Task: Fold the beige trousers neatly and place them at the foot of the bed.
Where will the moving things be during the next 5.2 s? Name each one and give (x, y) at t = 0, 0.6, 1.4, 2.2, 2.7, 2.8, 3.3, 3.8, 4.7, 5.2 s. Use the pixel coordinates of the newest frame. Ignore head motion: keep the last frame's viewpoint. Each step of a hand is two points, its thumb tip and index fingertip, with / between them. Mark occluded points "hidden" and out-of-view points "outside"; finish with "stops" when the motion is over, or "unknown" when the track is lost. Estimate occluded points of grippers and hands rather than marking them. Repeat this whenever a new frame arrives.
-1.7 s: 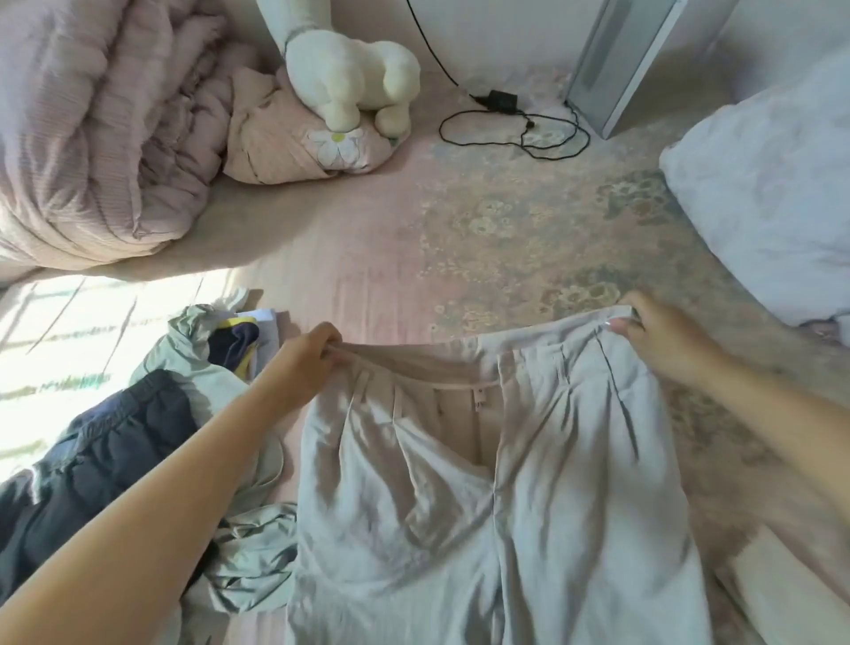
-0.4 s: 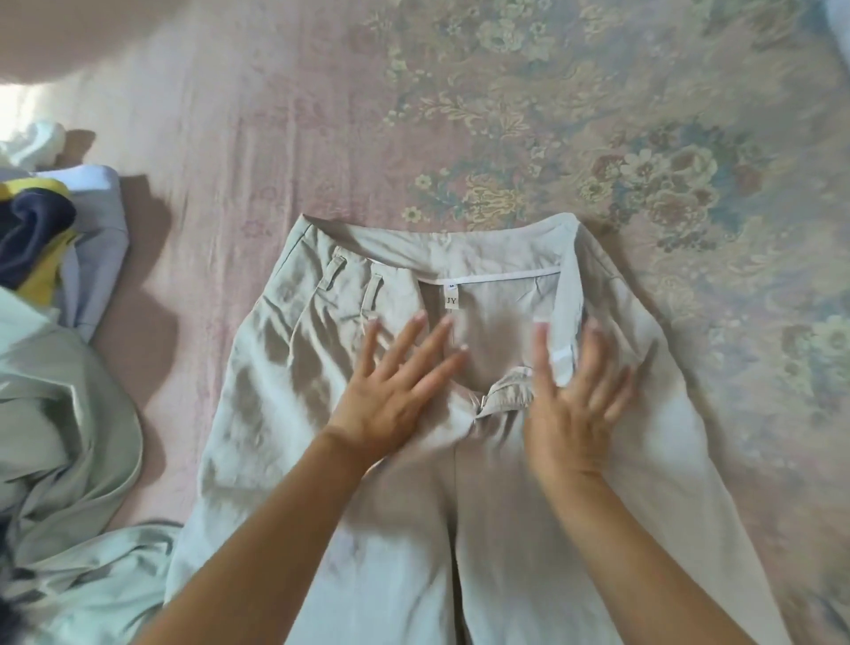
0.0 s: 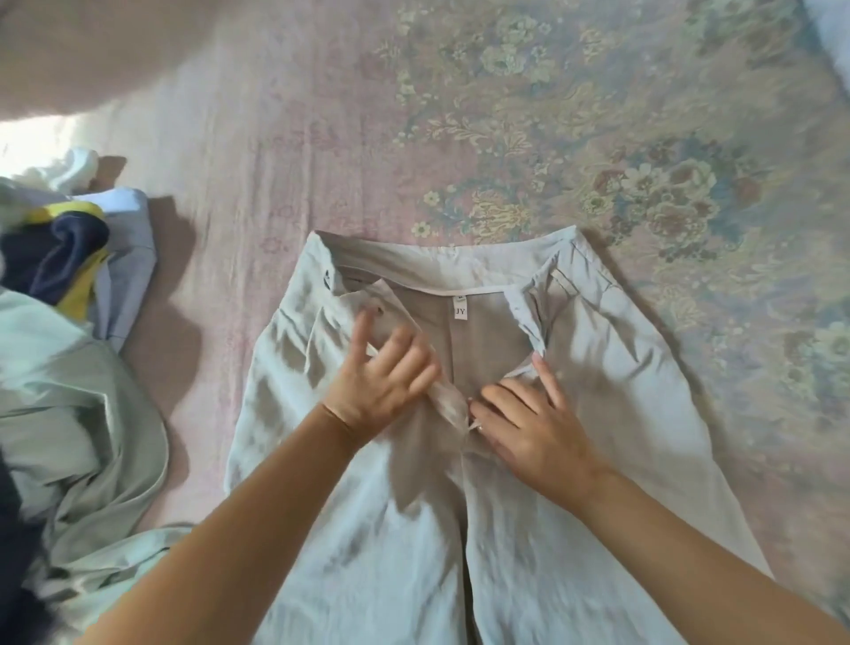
beige wide-leg trousers: (471, 499) (473, 507) (480, 514) (472, 484) (476, 489) (477, 489) (477, 504) (488, 526) stops
left hand: (408, 352)/(415, 359) (482, 469)/(454, 418) (481, 471)/(453, 412) (458, 263)/(440, 275) (470, 298)/(475, 315) (469, 297)/(474, 315) (484, 309)/(484, 323) (504, 314)/(493, 333) (489, 341)/(491, 357) (482, 330)/(477, 343)
right hand: (492, 408)/(484, 401) (489, 409)/(490, 425) (496, 281)/(476, 273) (495, 293)/(492, 296) (492, 311)/(484, 311) (493, 311)/(487, 313) (502, 314)/(497, 318) (514, 323)/(508, 333) (509, 357)/(497, 367) (515, 347)/(494, 355)

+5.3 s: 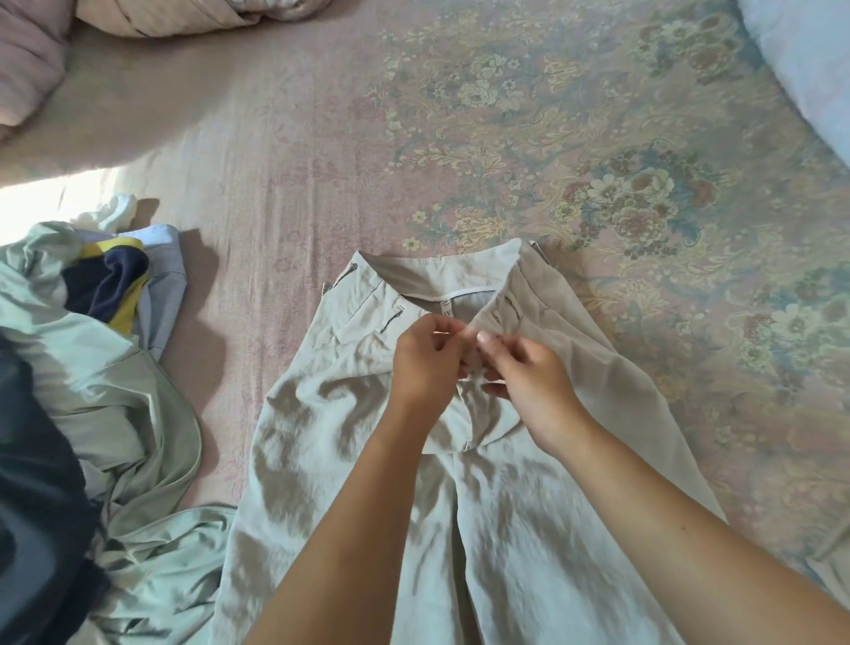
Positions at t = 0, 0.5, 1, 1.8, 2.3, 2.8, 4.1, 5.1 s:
beige wide-leg trousers: (471, 492) (471, 478) (460, 451) hidden hidden hidden hidden (434, 259)
left hand: (467, 331)/(466, 337) (383, 300)/(397, 268) (328, 276)/(313, 268) unknown
right hand: (480, 338)/(474, 355) (514, 282)/(512, 263) (548, 258)/(559, 249) unknown

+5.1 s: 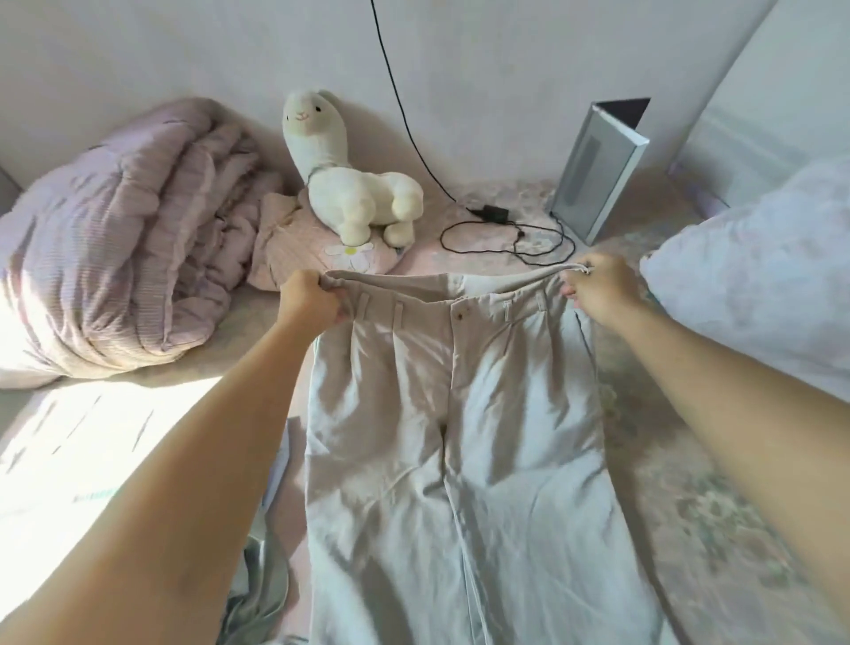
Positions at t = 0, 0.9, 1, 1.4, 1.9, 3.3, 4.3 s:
beige wide-leg trousers: (458, 479) (460, 484) (463, 493) (470, 532) (468, 588) (469, 583) (478, 584)
left hand: (333, 289)/(340, 292) (430, 480)/(421, 446) (427, 497)/(418, 465) outside/(451, 606) outside (305, 635)/(305, 631) outside
right hand: (563, 274)/(563, 276) (491, 468)/(495, 436) (499, 485)/(506, 453) outside/(498, 608) outside (475, 611)/(484, 605) outside

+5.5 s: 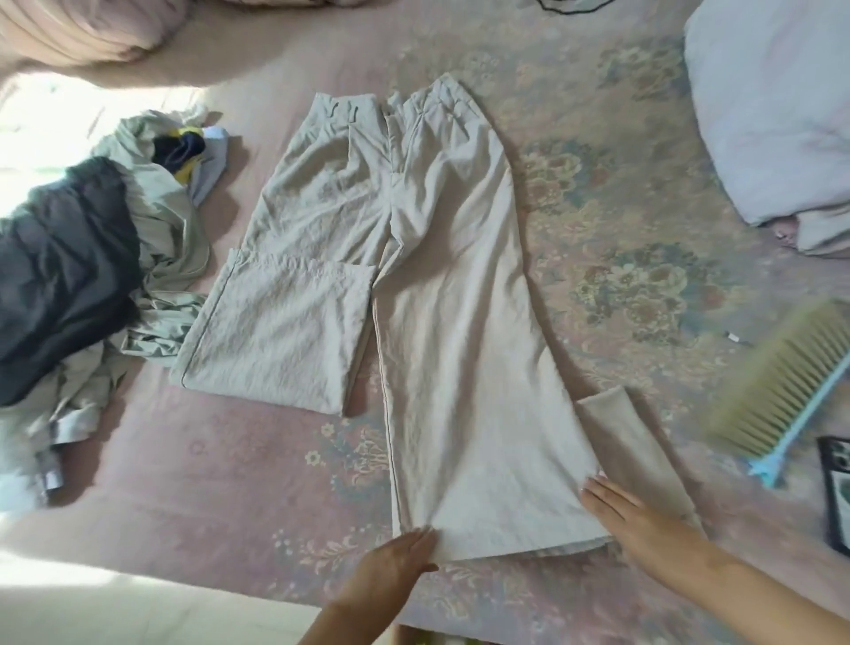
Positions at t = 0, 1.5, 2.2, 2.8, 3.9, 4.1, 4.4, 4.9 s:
beige wide-leg trousers: (418, 306) (401, 246) (397, 255) (271, 232) (299, 255) (302, 257) (324, 271) (366, 329)
left hand: (422, 640)/(432, 575) (422, 350)/(418, 360) (429, 408)/(419, 414) (275, 252)/(285, 271) (199, 350)/(179, 365) (202, 355)/(185, 369) (248, 399)/(243, 408) (308, 449)/(305, 443)
right hand: (626, 510)/(572, 469) (581, 323)/(588, 334) (576, 349)/(581, 354) (257, 290)/(258, 283) (335, 391)/(341, 398) (331, 387)/(345, 394) (400, 392)/(413, 395) (448, 425)/(474, 400)

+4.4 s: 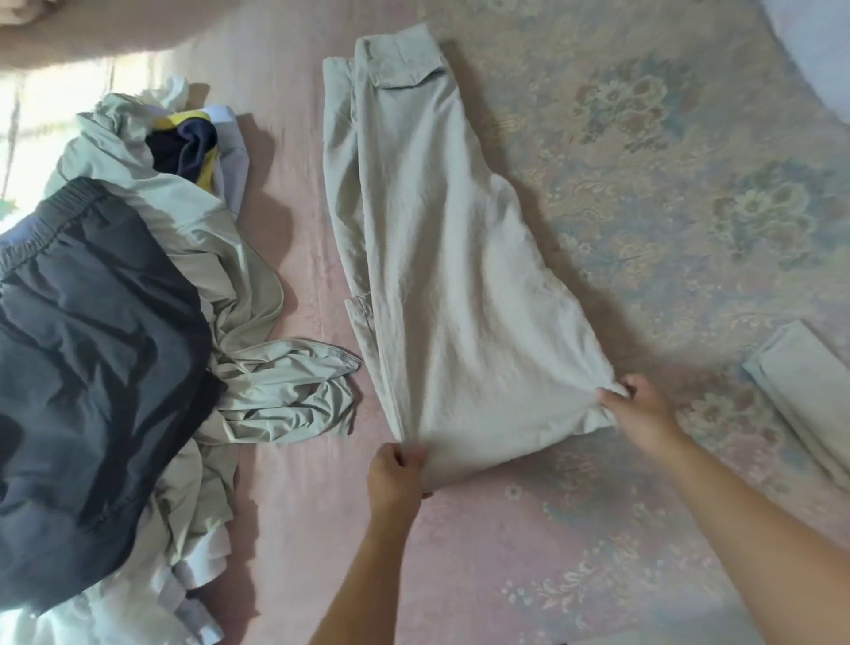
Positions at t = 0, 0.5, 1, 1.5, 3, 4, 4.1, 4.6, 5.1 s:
beige wide-leg trousers: (452, 273) (515, 329) (516, 325) (511, 317) (521, 326) hidden hidden hidden hidden
left hand: (416, 451)/(412, 462) (508, 485)/(494, 479) (385, 190)/(367, 204) (326, 205)/(327, 213) (584, 529)/(570, 533) unknown
right hand: (595, 392)/(608, 391) (657, 413)/(674, 378) (481, 405)/(489, 364) (465, 422)/(461, 377) (700, 432)/(677, 419) unknown

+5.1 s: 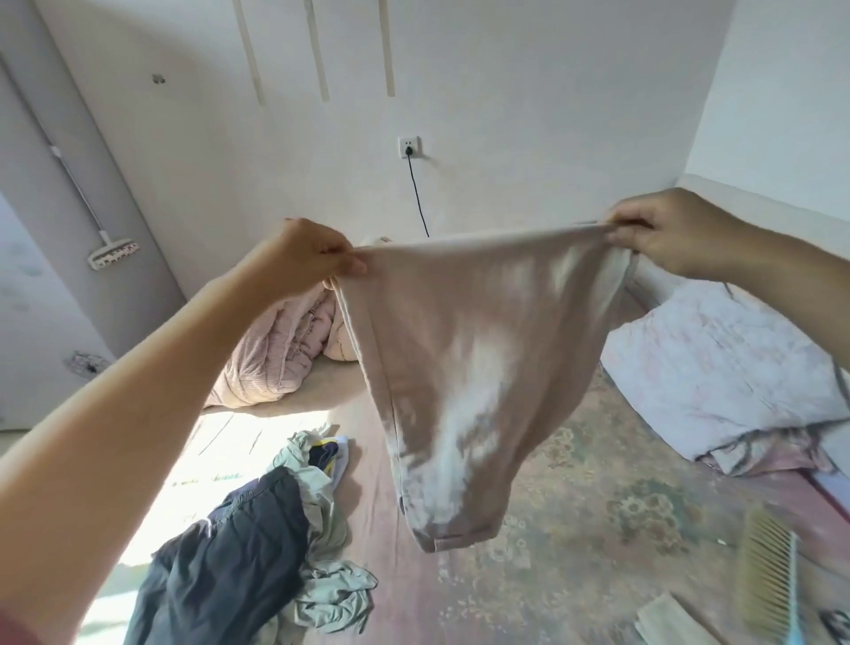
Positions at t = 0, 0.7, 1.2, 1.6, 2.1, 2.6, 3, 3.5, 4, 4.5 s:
beige wide-leg trousers: (465, 372) (470, 383) (459, 277) (469, 358) (474, 557) (477, 611) (473, 564) (472, 553) (476, 562) (474, 567)
left hand: (362, 275)/(345, 280) (383, 271)/(391, 254) (365, 217)/(375, 219) (380, 355)/(383, 356) outside outside (418, 606)/(418, 625) (424, 582)/(422, 590) (419, 610)/(416, 630) outside/(455, 637)
right hand: (599, 257)/(596, 265) (550, 268)/(545, 270) (538, 205)/(527, 203) (544, 344)/(532, 339) outside outside (528, 612)/(540, 617) (545, 599)/(549, 615) (547, 612)/(555, 631) outside/(510, 621)

